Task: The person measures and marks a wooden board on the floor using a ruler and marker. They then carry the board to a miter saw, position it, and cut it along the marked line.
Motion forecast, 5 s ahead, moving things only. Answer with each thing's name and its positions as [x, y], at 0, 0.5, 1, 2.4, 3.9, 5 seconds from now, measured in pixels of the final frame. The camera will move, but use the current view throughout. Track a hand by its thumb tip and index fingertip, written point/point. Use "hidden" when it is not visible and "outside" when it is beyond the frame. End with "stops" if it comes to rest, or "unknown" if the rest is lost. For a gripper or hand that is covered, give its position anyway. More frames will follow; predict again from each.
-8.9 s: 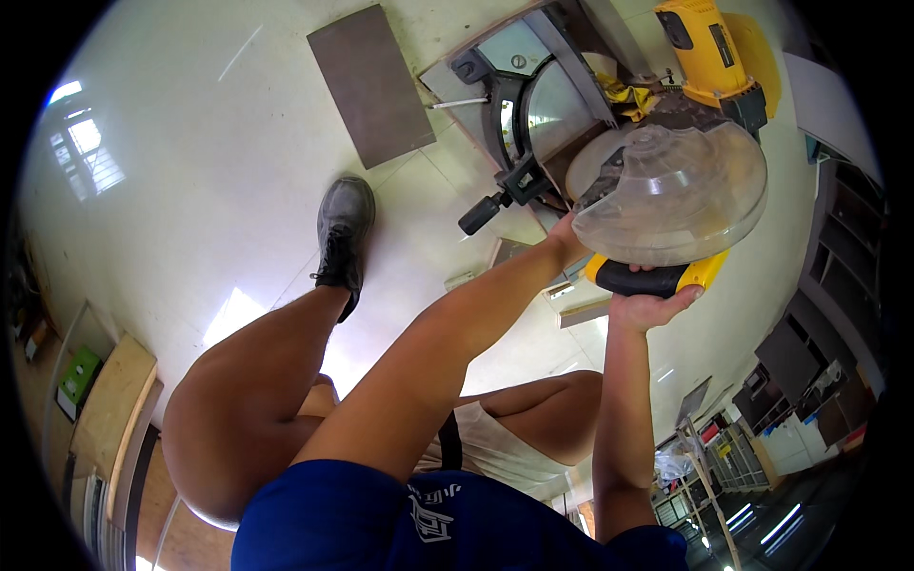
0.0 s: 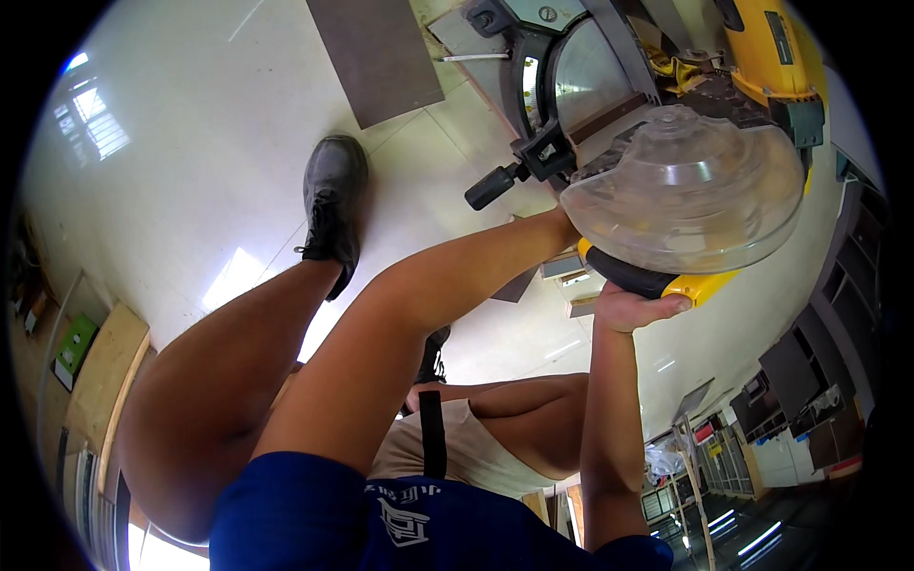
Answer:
miter saw head with clear guard and yellow handle: [685, 193] [691, 187] [708, 187] [719, 186] stops
right hand: [689, 301]/[712, 252] [705, 307]/[721, 253] [733, 308]/[725, 248] [751, 312]/[732, 245] [751, 312]/[726, 245] [749, 311]/[723, 246]

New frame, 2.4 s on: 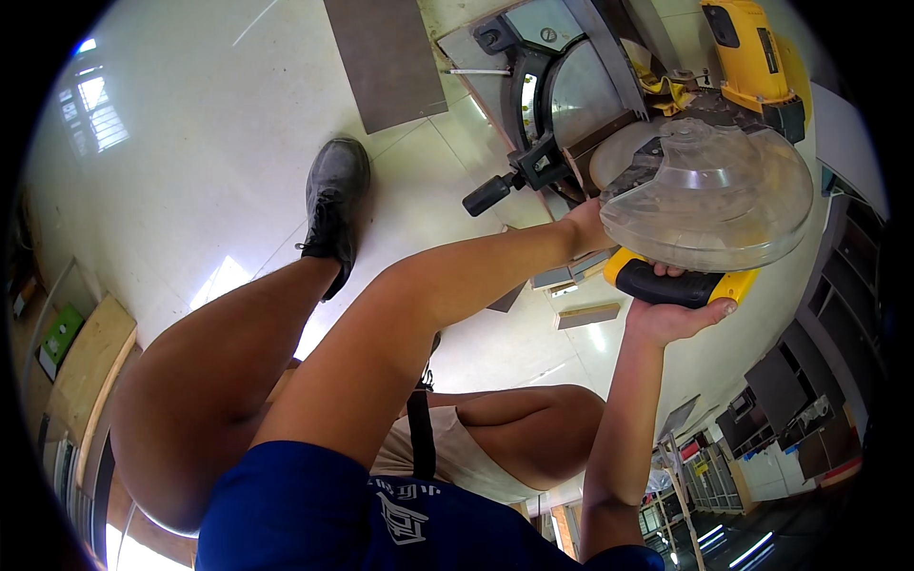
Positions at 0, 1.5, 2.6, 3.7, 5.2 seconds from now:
dark brown wooden board: [584, 157] [586, 163] [590, 169] [597, 173] [599, 172]
left hand: [638, 229]/[653, 215] [640, 229]/[652, 220] [650, 231]/[655, 233] [674, 231]/[675, 250] [685, 236]/[678, 258]

